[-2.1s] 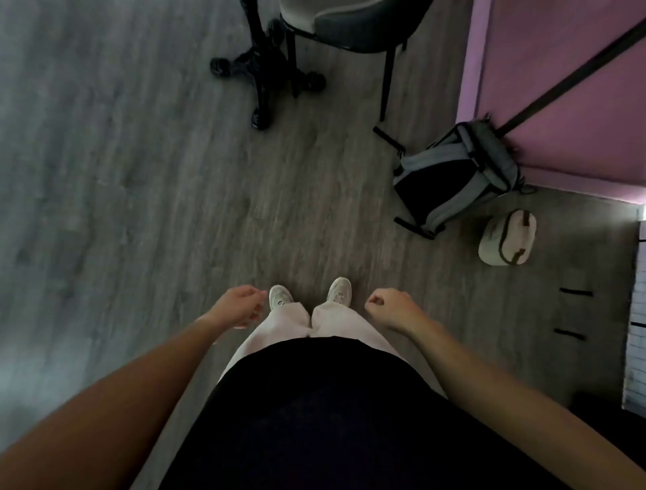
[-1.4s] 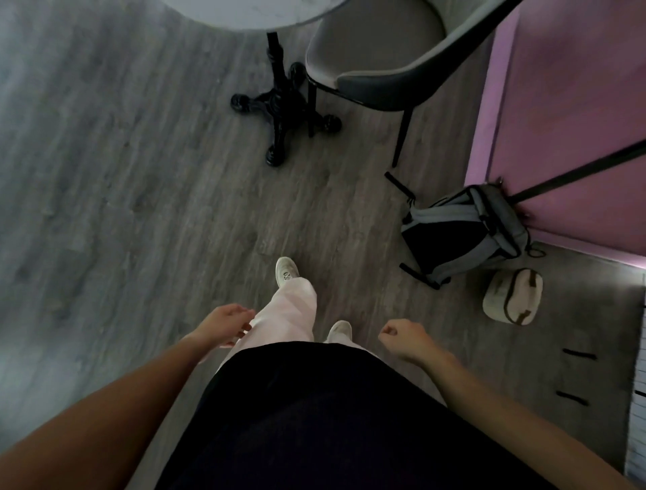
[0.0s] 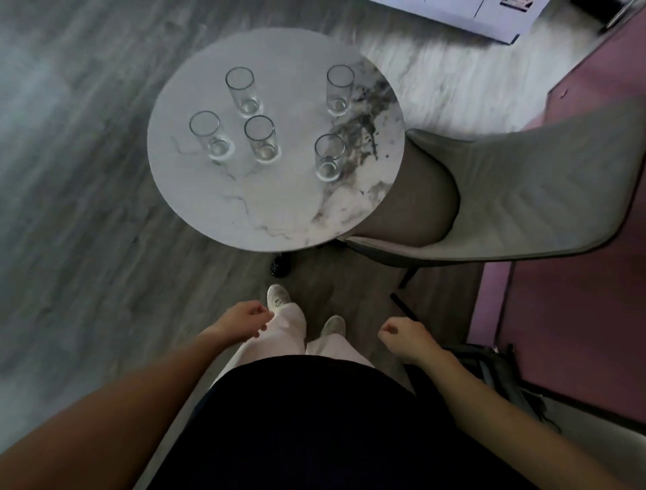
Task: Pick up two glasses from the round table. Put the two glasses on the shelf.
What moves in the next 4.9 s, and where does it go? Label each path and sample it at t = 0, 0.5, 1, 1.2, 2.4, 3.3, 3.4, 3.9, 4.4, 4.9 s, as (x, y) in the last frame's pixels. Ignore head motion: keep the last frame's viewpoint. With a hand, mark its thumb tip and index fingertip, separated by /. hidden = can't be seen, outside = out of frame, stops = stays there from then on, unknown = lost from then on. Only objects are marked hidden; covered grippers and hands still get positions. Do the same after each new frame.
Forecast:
clear drinking glass: (329, 157) (329, 157) (329, 157) (329, 157) (324, 107) outside outside outside outside hidden
clear drinking glass: (261, 138) (261, 138) (261, 138) (261, 138) (258, 101) outside outside outside hidden hidden
left hand: (272, 312)/(267, 320) (257, 263)/(250, 270) (242, 246)/(234, 254) (251, 205)/(242, 211) (255, 83)/(246, 87) outside outside outside unknown
right hand: (379, 331)/(380, 337) (354, 249)/(351, 254) (324, 158)/(328, 157) (326, 161)/(331, 165) (322, 91)/(329, 98) outside outside outside unknown

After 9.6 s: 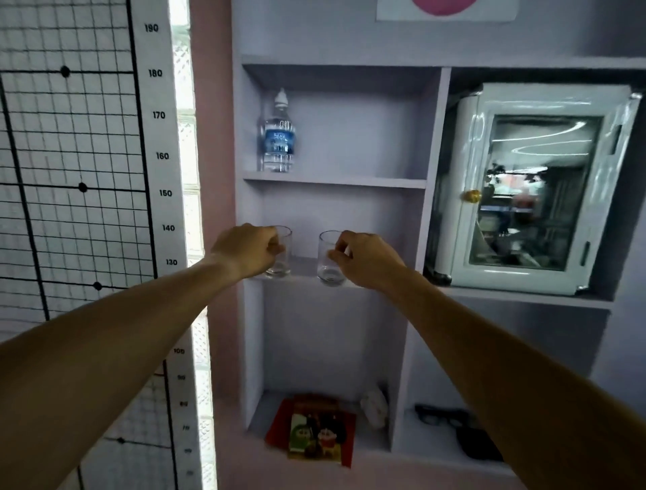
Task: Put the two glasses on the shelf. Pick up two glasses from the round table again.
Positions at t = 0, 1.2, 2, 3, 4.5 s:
clear drinking glass: (331, 258) (300, 244) (298, 240) hidden hidden
clear drinking glass: (278, 252) (277, 244) (275, 238) hidden hidden
left hand: (283, 247)/(273, 251) (271, 248)/(272, 247) (275, 255)/(270, 253) outside unknown
right hand: (328, 250)/(337, 254) (305, 247)/(303, 244) (300, 248)/(295, 239) outside outside

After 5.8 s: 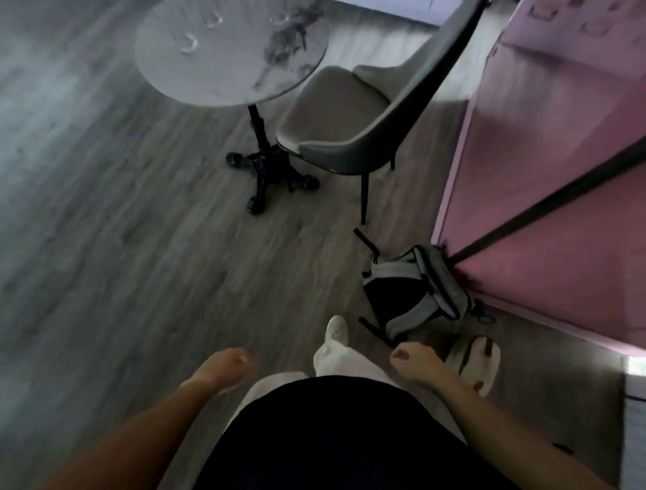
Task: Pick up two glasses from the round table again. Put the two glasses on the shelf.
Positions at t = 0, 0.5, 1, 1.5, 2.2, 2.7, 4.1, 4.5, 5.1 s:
clear drinking glass: (280, 9) (280, 9) (280, 9) (280, 9) (280, 9) (280, 9) outside outside outside
clear drinking glass: (182, 31) (182, 31) (182, 31) (182, 31) (182, 31) (182, 31) outside outside outside
left hand: (255, 356)/(253, 364) (255, 263)/(253, 270) (224, 168)/(222, 173) (204, 89)/(204, 97) (200, 41)/(200, 51) (192, 30)/(191, 39) outside outside outside
right hand: (395, 352)/(393, 362) (375, 257)/(373, 264) (323, 163)/(322, 173) (286, 74)/(288, 85) outside outside outside outside outside

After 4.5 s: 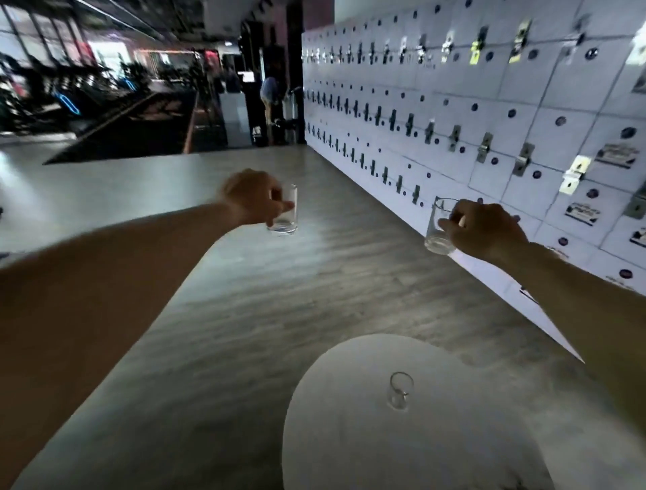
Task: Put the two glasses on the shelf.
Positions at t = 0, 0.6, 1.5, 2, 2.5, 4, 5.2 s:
clear drinking glass: (442, 226) (138, 247) outside hidden hidden hidden hidden
clear drinking glass: (283, 208) outside hidden hidden hidden hidden hidden
left hand: (291, 205)/(273, 212) outside unknown
right hand: (441, 219)/(450, 225) (118, 242)/(143, 244) unknown

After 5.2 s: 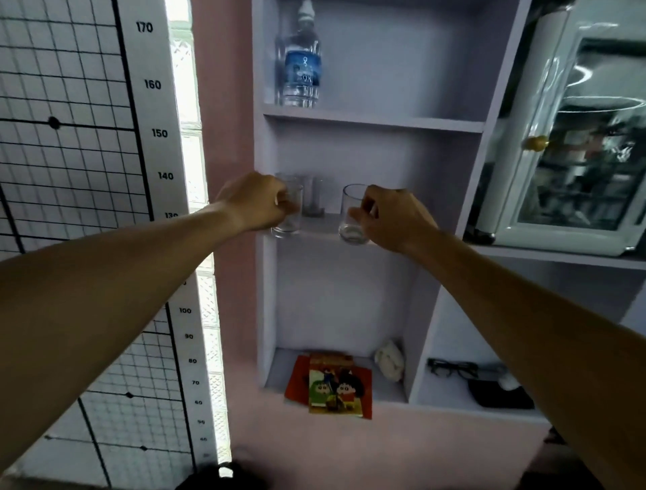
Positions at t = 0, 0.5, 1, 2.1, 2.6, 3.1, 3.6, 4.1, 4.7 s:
clear drinking glass: (355, 213) (334, 207) (319, 202) (310, 200) (311, 200) (311, 200) (311, 200) hidden hidden
left hand: (295, 209)/(277, 211) (295, 199)/(279, 203) (293, 197)/(285, 181) (282, 200)/(280, 196) (285, 204)/(281, 199) (280, 228)/(281, 211) (227, 351)/(226, 332) outside unknown
right hand: (351, 208)/(363, 210) (332, 199)/(341, 203) (316, 194)/(327, 185) (324, 202)/(315, 198) (318, 211)/(314, 199) (325, 228)/(321, 214) (302, 333)/(298, 319) outside outside

